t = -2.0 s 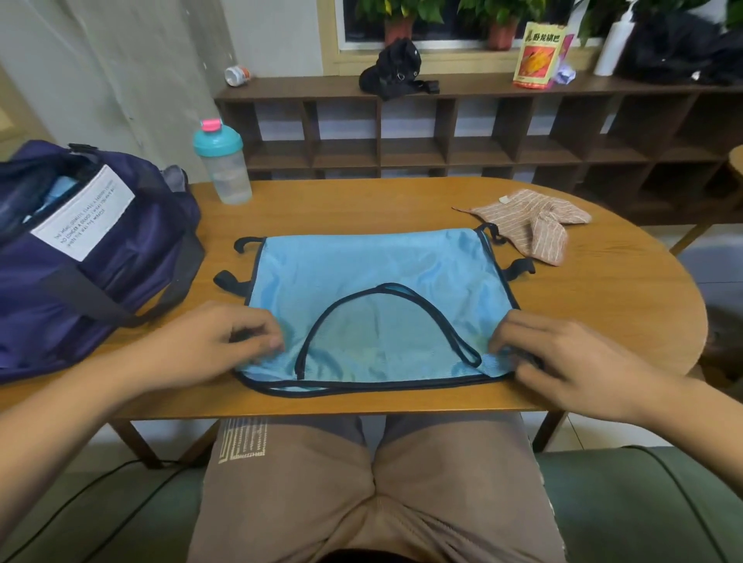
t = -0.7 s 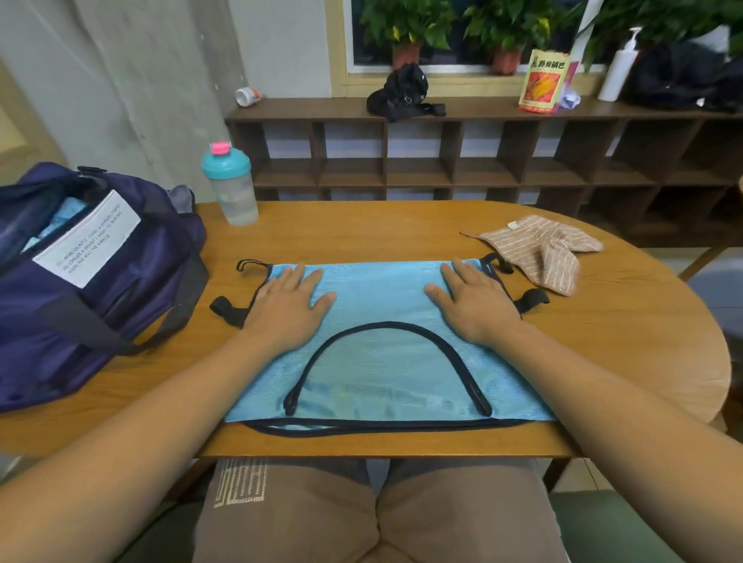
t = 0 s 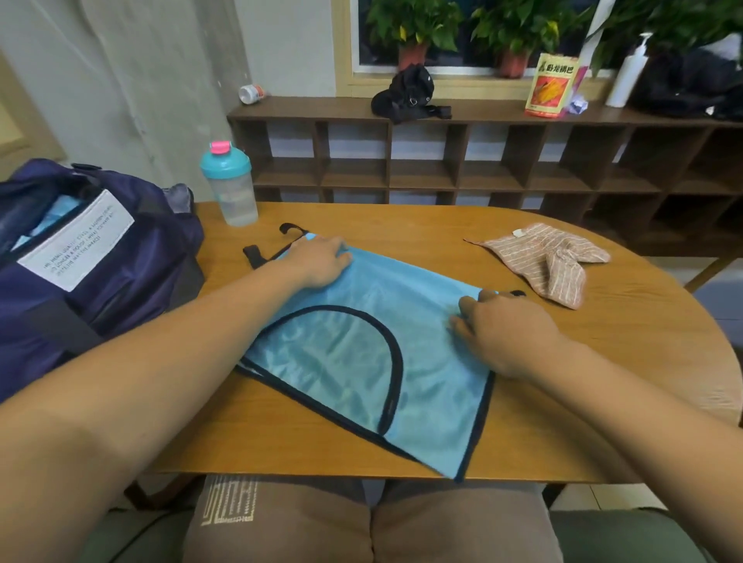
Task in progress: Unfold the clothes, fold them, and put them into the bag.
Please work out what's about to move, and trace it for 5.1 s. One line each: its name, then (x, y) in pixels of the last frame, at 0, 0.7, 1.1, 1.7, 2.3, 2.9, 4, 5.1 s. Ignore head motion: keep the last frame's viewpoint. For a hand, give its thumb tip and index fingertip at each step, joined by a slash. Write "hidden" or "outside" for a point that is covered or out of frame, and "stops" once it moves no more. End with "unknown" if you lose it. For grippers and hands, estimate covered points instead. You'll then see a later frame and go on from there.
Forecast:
light blue vest with black trim: (371, 346) (387, 331) (381, 334) (375, 318) (372, 319) (372, 297) (371, 289) (366, 290)
left hand: (350, 252)/(345, 247) (450, 264)/(448, 255) (402, 312)/(405, 299) (321, 420)/(335, 403) (287, 394)/(307, 380) (303, 248)/(305, 245) (354, 275)/(352, 269) (302, 261)/(285, 262)
right hand: (455, 314)/(472, 314) (426, 372)/(442, 375) (451, 408)/(447, 386) (477, 414)/(459, 401) (494, 397)/(479, 392) (462, 248)/(456, 247) (397, 280)/(388, 274) (419, 251)/(411, 239)

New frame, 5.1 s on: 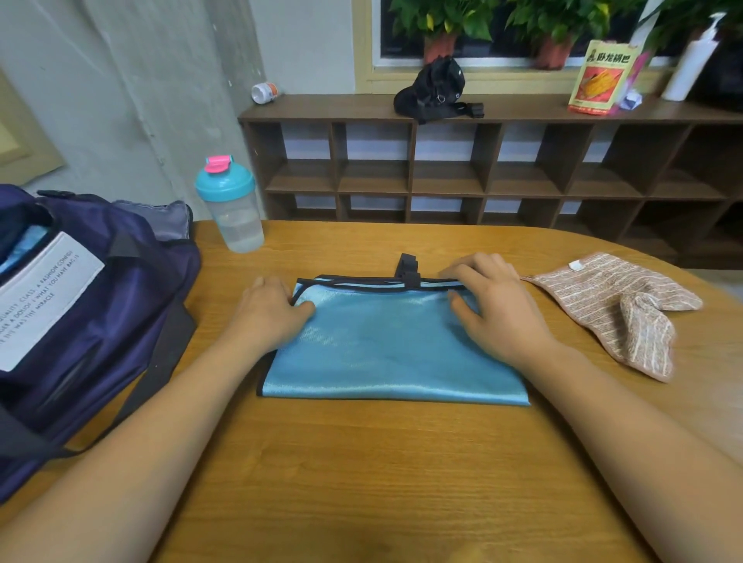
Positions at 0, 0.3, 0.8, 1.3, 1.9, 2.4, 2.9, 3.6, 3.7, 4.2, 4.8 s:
light blue vest with black trim: (389, 341) (390, 339) (388, 339) (369, 333) (409, 346) (423, 347) (417, 342) (411, 339) (410, 339) (410, 337) (416, 325)
left hand: (312, 302)/(292, 301) (304, 295)/(293, 296) (311, 297)/(299, 273) (296, 277)/(303, 268) (455, 308)/(458, 301) (463, 322)/(473, 295) (403, 375)/(411, 371) (402, 413)/(414, 370) (393, 410)/(403, 360) (381, 395)/(382, 383) (384, 331)/(375, 331)
right hand: (456, 296)/(446, 280) (470, 292)/(463, 277) (473, 284)/(463, 272) (455, 296)/(454, 280) (457, 298)/(455, 283) (485, 285)/(469, 271) (424, 322)/(408, 311) (440, 308)/(426, 281) (438, 318)/(422, 297) (424, 429)/(414, 358) (454, 325)/(467, 340)

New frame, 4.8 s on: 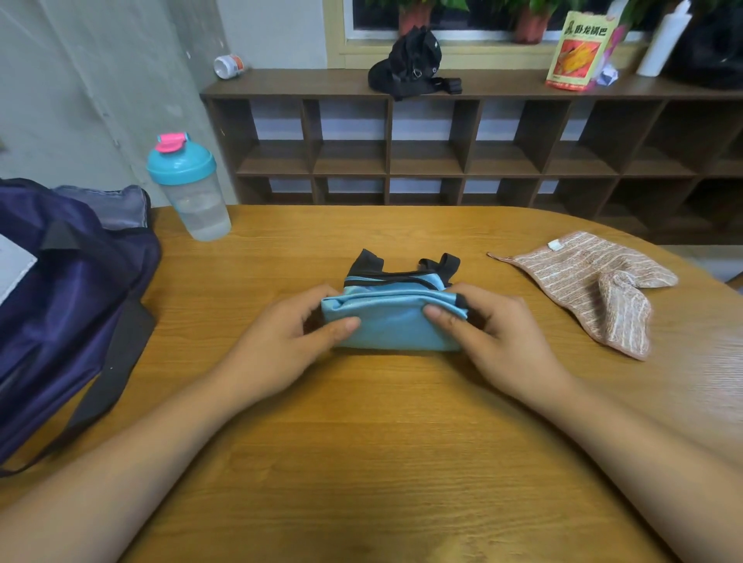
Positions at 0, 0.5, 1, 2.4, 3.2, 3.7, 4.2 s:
light blue vest with black trim: (392, 313) (386, 327) (386, 332) (109, 295) outside outside outside
left hand: (358, 322)/(349, 321) (348, 294)/(337, 305) (352, 307)/(327, 293) (54, 200)/(59, 166) outside outside outside
right hand: (432, 311)/(446, 327) (425, 293)/(441, 312) (426, 304)/(451, 320) (195, 290)/(185, 287) outside outside outside

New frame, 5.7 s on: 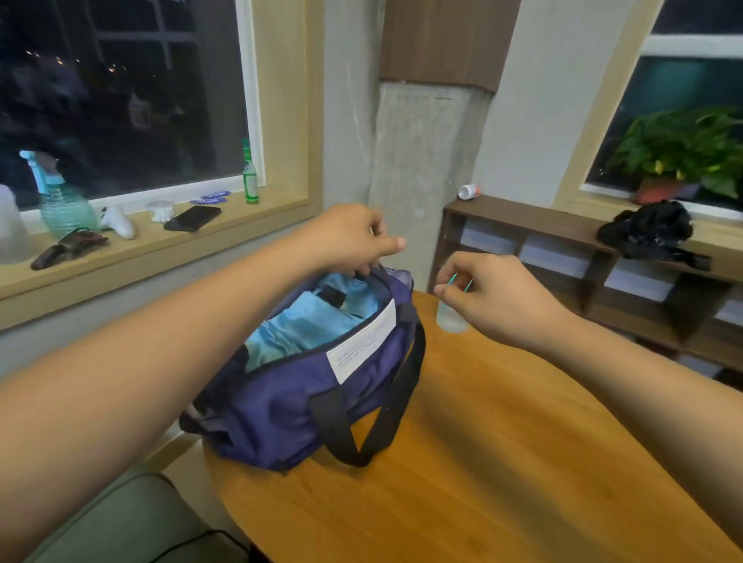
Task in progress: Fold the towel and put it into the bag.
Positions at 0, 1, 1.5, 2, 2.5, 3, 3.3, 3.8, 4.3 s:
left hand: (404, 241)/(379, 249) (669, 487)/(650, 435) (659, 492)/(643, 440) (649, 493)/(646, 463) (622, 458)/(603, 453) (656, 504)/(655, 479) (653, 495)/(622, 490) (663, 473)/(644, 475) (607, 443)/(599, 435)
right hand: (439, 284)/(440, 286) outside outside (666, 507)/(650, 476) (742, 512)/(733, 482) (724, 509)/(727, 501) outside (726, 491)/(736, 487) (716, 533)/(710, 462)

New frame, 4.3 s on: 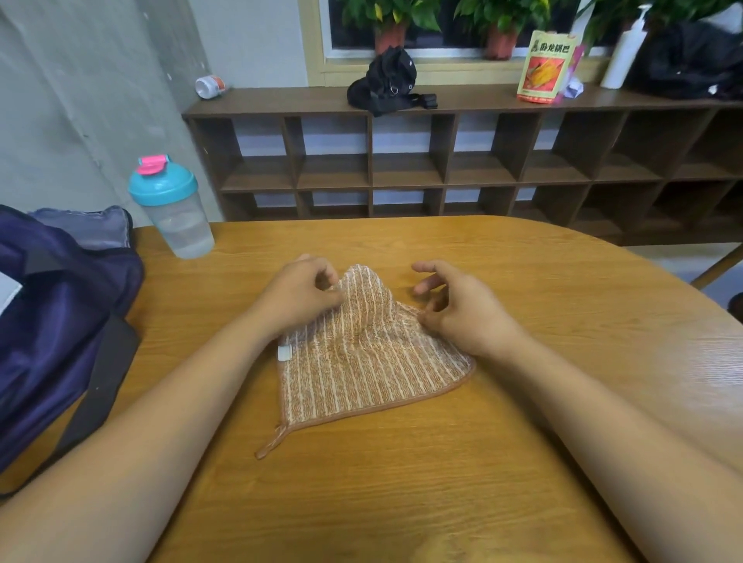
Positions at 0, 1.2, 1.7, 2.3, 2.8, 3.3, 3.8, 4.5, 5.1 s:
brown and white striped towel: (363, 348) (362, 336) (364, 334) (371, 333) (368, 321) (362, 365) (366, 362) (367, 357) (369, 347)
left hand: (344, 294)/(336, 291) (335, 283)/(326, 281) (307, 280)/(302, 269) (305, 271)/(304, 270) (291, 261)/(291, 259) (281, 377)/(287, 369) (276, 384)/(285, 376) (327, 330)/(329, 294) (303, 306)/(305, 310)
right hand: (426, 322)/(412, 268) (388, 322)/(394, 306) (396, 315)/(399, 301) (407, 273)/(409, 271) (433, 251)/(425, 237) (459, 362)/(448, 357) (456, 376)/(444, 369) (424, 337)/(422, 317) (444, 313)/(444, 315)

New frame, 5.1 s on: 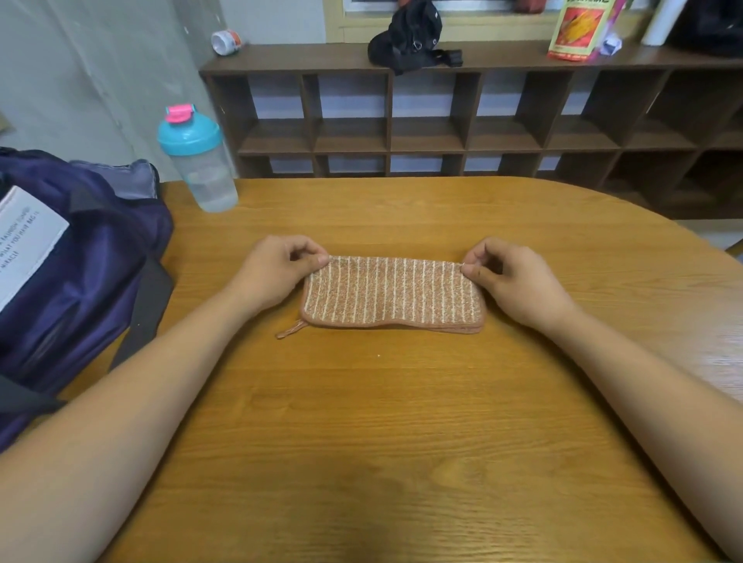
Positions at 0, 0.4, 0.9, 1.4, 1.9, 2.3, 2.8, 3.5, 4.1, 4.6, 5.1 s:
brown and white striped towel: (392, 294) (391, 292) (389, 292) (367, 308) (375, 287) (374, 285) (386, 282) (385, 278) (376, 269) (376, 267) (385, 269)
left hand: (328, 256)/(330, 260) (370, 267)/(375, 248) (367, 288)/(368, 250) (362, 267)/(367, 263) (391, 366)/(387, 341) (378, 356)/(382, 345) (371, 299)/(362, 294) (359, 258)/(353, 262) (347, 252)/(339, 250) (356, 241)/(352, 228) (380, 274)/(389, 254)
right hand: (466, 267)/(466, 269) (425, 280)/(421, 260) (424, 298)/(429, 260) (399, 332)/(409, 333) (417, 315)/(416, 313) (401, 361)/(405, 328) (422, 292)/(436, 307) (404, 251)/(416, 263) (401, 250)/(409, 260) (404, 249)/(409, 250) (408, 251)/(400, 227)

